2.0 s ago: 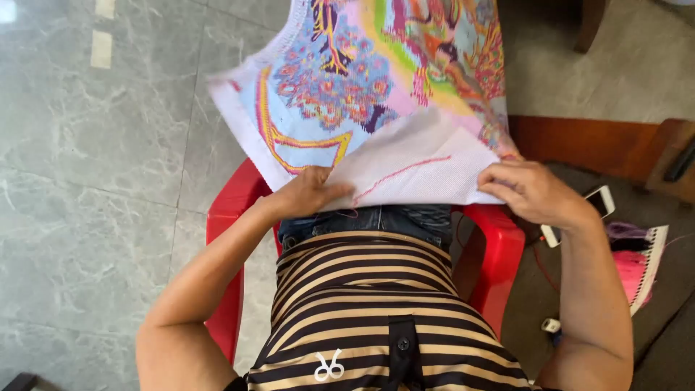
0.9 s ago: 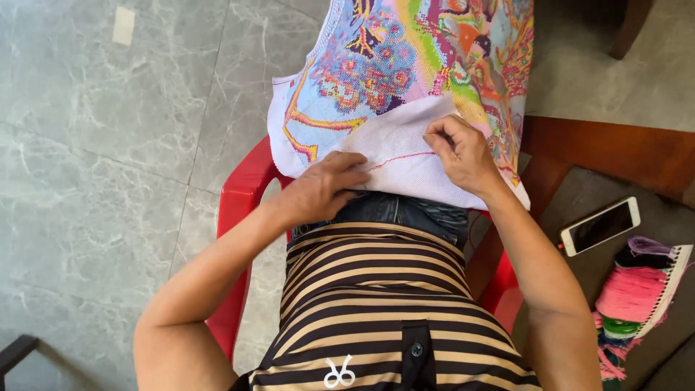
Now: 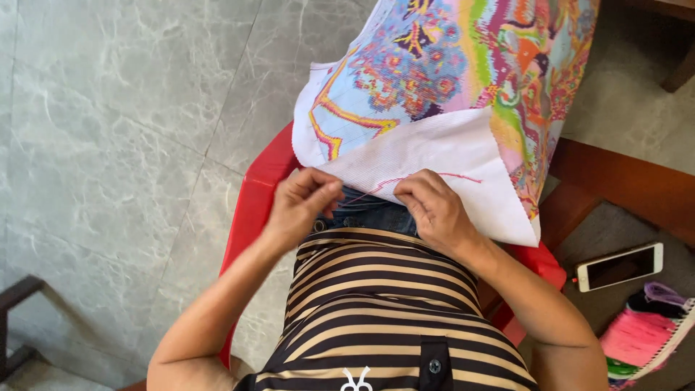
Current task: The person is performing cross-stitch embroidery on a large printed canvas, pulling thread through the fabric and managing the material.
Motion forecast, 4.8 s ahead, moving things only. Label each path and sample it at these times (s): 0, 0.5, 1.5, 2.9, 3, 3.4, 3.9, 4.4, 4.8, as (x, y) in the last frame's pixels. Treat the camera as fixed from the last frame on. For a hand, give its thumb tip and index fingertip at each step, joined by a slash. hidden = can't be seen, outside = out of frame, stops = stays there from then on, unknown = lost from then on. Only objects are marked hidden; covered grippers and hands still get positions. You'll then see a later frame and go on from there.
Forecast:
printed cross-stitch canvas: (451, 109) (446, 102) (455, 96) (450, 100) (451, 98) (448, 99) (451, 99) (451, 90) (453, 89)
embroidery needle: (350, 200) (352, 192) (357, 175) (355, 184) (354, 184) (356, 185) (355, 181) stops
left hand: (337, 186)/(338, 184) (352, 180)/(355, 184) (353, 160)/(352, 163) (347, 184)/(354, 181) (348, 185)/(355, 183) (348, 185)/(354, 183) (346, 181)/(353, 179) (348, 176)/(354, 176) (351, 183)/(357, 183)
right hand: (399, 193)/(394, 193) (386, 194)/(380, 192) (386, 187)/(379, 185) (385, 190)/(379, 186) (385, 187)/(378, 184) (385, 189)/(378, 187) (388, 175)/(379, 179) (378, 160)/(377, 164) (372, 164)/(379, 168)

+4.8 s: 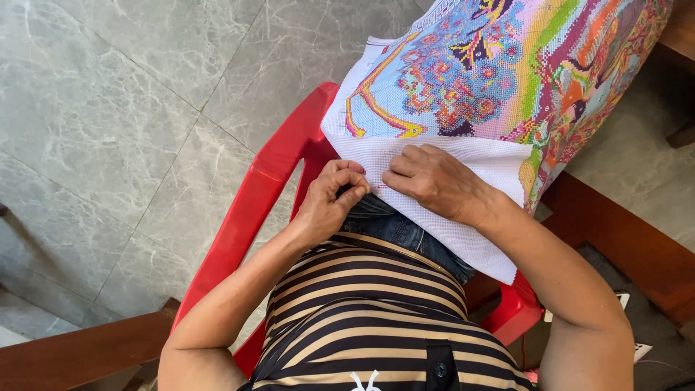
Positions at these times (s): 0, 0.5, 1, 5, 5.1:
printed cross-stitch canvas: (491, 119) (490, 121) (488, 118) (687, 73) (687, 73)
left hand: (362, 190)/(369, 191) (359, 193)/(365, 195) (356, 195)/(362, 197) (328, 163)/(353, 174) (368, 190)/(384, 171)
right hand: (390, 178)/(395, 181) (384, 182)/(387, 185) (390, 173)/(391, 181) outside outside

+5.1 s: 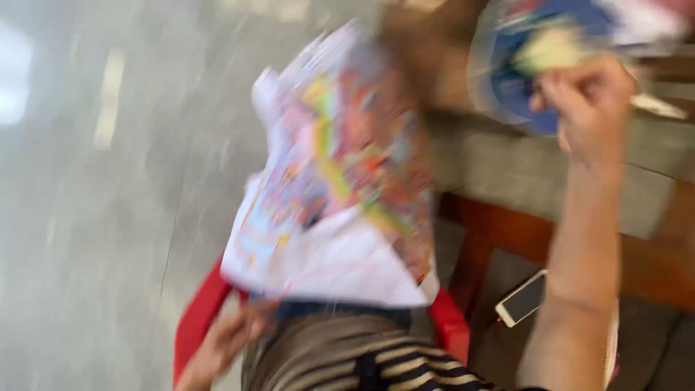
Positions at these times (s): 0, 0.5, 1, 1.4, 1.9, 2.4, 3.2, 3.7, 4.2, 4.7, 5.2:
printed cross-stitch canvas: (331, 179) outside (357, 25) (360, 34) (368, 44) (365, 43) (328, 262) (328, 262) (328, 262) (328, 262) (324, 273)
small metal needle threader: hidden (346, 92) (324, 102) (323, 103) hidden hidden hidden hidden hidden hidden hidden
left hand: (260, 329)/(272, 303) (326, 131)/(331, 132) (339, 126)/(344, 127) (338, 127)/(343, 127) (332, 125)/(337, 126) (318, 87)/(325, 84) (243, 321)/(247, 306) unknown
right hand: (546, 78)/(573, 85) (346, 83)/(349, 78) (321, 96)/(318, 89) (323, 99)/(322, 94) (343, 96)/(339, 97) (354, 72)/(352, 74) (560, 135)/(555, 131) (522, 122)/(523, 120) (516, 119)/(516, 117) (603, 187)/(604, 181) (377, 372)/(373, 343)

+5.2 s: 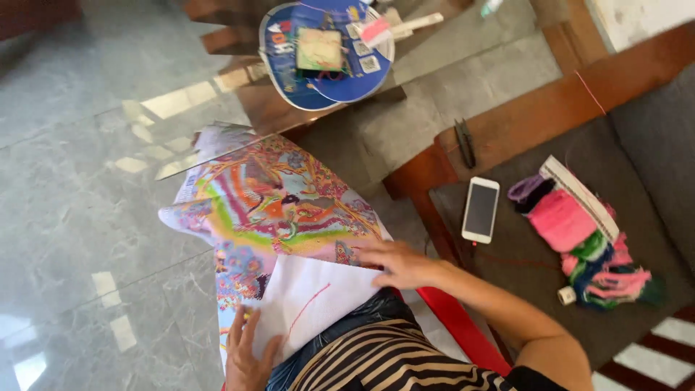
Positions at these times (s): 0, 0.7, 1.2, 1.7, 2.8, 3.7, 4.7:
printed cross-stitch canvas: (285, 244) (267, 226) (265, 229) (270, 234) (286, 232) stops
loose strand of pink thread: (590, 92) (596, 100) (601, 105) (618, 86) (336, 285) (288, 273) (284, 254)
left hand: (278, 338)/(257, 312) (282, 319)/(268, 291) unknown
right hand: (374, 286)/(355, 266) (572, 91)/(581, 83) (625, 121)/(646, 120) (651, 91)/(630, 108) (437, 279)/(427, 258) (287, 238)/(283, 239) (296, 243)/(296, 244)

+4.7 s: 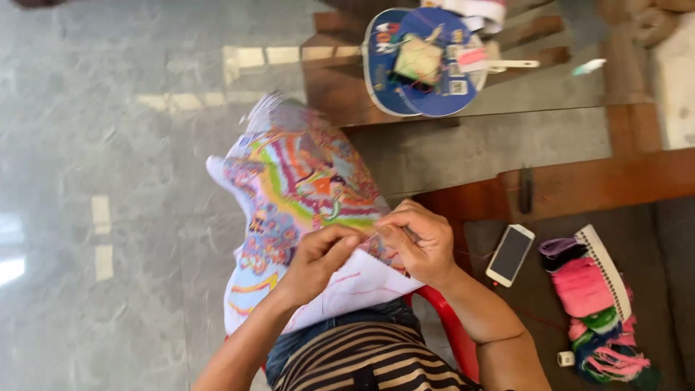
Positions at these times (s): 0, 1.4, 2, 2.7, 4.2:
loose strand of pink thread: (368, 234) (329, 250) (326, 252) (328, 244) (380, 103)
left hand: (356, 235)/(370, 236) (327, 206)/(333, 211) (326, 207)/(329, 209) (348, 177)/(351, 178) (372, 108)/(371, 109)
right hand: (380, 226)/(377, 227) (453, 12)/(450, 16) (435, 40)/(428, 40) (424, 45)/(426, 53) (406, 101)/(401, 100)

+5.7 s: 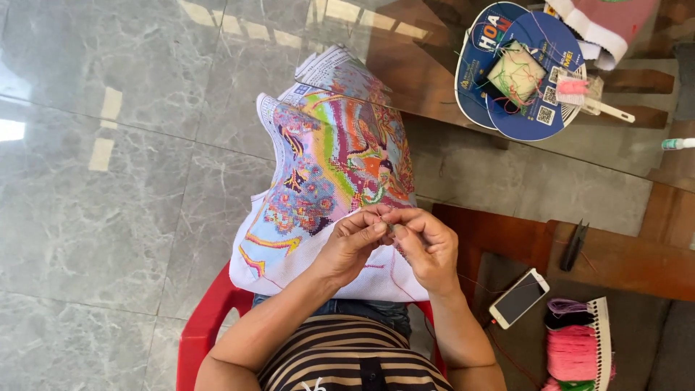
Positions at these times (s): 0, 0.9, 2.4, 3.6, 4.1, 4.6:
small metal needle threader: (390, 229) (387, 223) (392, 221) (368, 235) (364, 242) (367, 242)
loose strand of pink thread: (392, 261) (389, 258) (390, 260) (386, 273) stops
left hand: (385, 221)/(383, 226) (381, 222)/(381, 226) (382, 219)/(380, 224) (362, 241)/(367, 229) (360, 251)/(367, 227) (356, 244)/(364, 223)
right hand: (392, 229)/(400, 244) (392, 229)/(401, 247) (396, 224)/(403, 244) (373, 234)/(387, 249) (364, 238)/(381, 252) (369, 241)/(384, 254)

